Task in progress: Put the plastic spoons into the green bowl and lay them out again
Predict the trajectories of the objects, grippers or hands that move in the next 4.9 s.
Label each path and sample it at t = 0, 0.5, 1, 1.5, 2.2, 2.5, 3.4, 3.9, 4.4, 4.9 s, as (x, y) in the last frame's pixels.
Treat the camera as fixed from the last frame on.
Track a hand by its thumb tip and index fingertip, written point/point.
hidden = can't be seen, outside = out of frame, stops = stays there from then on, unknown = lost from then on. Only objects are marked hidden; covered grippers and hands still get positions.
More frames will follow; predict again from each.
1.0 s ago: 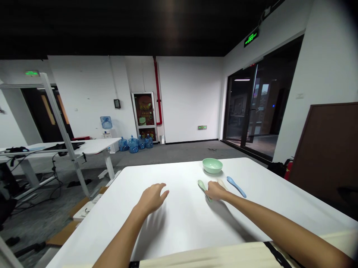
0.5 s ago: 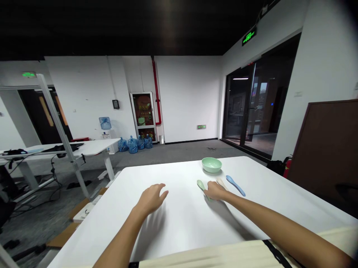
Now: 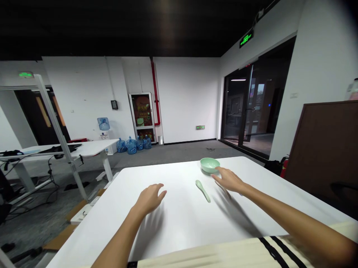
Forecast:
beige plastic spoon: (225, 190) (225, 190) (225, 190) (225, 190) (219, 183) (214, 163) (209, 167) (212, 168) stops
right hand: (213, 175)/(214, 170) (224, 178)/(226, 167) (224, 179)/(225, 169) (224, 177)/(225, 173) (224, 187)/(226, 187) (217, 166)/(220, 169) (209, 166)/(213, 167) (217, 167)/(219, 163) (219, 183)/(220, 171) (219, 183)/(219, 173)

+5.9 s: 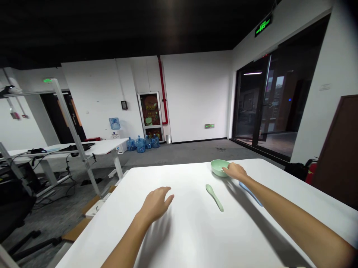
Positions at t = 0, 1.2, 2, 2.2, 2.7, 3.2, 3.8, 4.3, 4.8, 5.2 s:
beige plastic spoon: (224, 170) (254, 174) (259, 191) (259, 190) (259, 190) (256, 188) (256, 188) (256, 188) (256, 188) hidden
blue plastic spoon: (251, 194) (251, 194) (251, 194) (251, 194) (251, 194) (256, 195) (239, 192) (237, 195) stops
right hand: (223, 168)/(229, 172) (260, 181)/(264, 184) (266, 201)/(267, 200) (266, 201)/(267, 200) (259, 192)/(265, 196) (255, 196)/(254, 192) (240, 195)/(246, 198) (241, 200)/(245, 201) (238, 196)/(245, 199) (235, 181)/(240, 179)

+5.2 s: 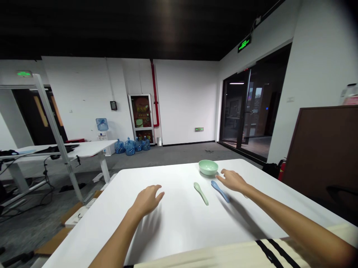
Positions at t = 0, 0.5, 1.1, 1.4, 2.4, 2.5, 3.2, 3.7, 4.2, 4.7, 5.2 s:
beige plastic spoon: hidden hidden hidden hidden (236, 184) (236, 183) (221, 167) (208, 167) (209, 168) (212, 170) (212, 170)
right hand: (217, 176)/(221, 175) (216, 183)/(217, 172) (217, 183)/(218, 171) (217, 183)/(218, 171) (238, 188)/(242, 187) (240, 191)/(242, 189) (225, 171)/(227, 172) (211, 167)/(214, 167) (211, 167)/(214, 168) (221, 172)/(224, 167) (223, 183)/(226, 175)

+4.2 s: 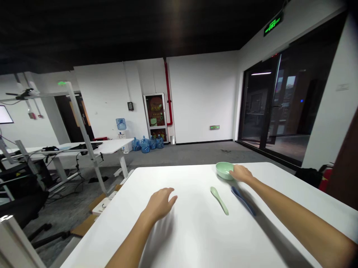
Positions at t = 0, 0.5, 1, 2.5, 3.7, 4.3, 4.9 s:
beige plastic spoon: (229, 173) (232, 176) (232, 176) (229, 173) (226, 197) (226, 198) (229, 201)
right hand: (231, 172)/(234, 173) (246, 180)/(248, 174) (249, 193)/(251, 182) (231, 172)/(233, 173) (233, 206)/(236, 209) (231, 207)/(234, 211) (222, 206)/(221, 198)

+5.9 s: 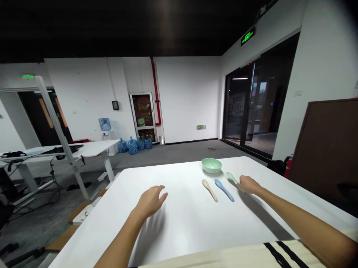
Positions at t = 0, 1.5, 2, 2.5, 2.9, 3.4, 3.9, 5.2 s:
beige plastic spoon: (210, 190) (210, 190) (210, 190) (210, 190) (210, 190) (210, 190) hidden (214, 169)
right hand: (238, 185)/(241, 186) (232, 175)/(238, 177) (219, 184)/(219, 177) (221, 186)/(220, 179) (221, 185)/(222, 181) (212, 191)/(219, 191) unknown

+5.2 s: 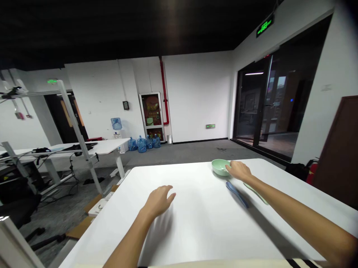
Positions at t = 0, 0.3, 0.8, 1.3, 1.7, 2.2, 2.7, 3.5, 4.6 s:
beige plastic spoon: (225, 170) (225, 170) (225, 170) (225, 170) (225, 170) (223, 169) (222, 167) (229, 187) (230, 192)
right hand: (228, 166)/(231, 168) (235, 172)/(237, 166) (238, 189)/(239, 178) (236, 183)/(238, 177) (227, 166)/(231, 169) (224, 169)/(226, 168) (224, 167)/(228, 168) (235, 198)/(242, 203) (236, 203)/(239, 203)

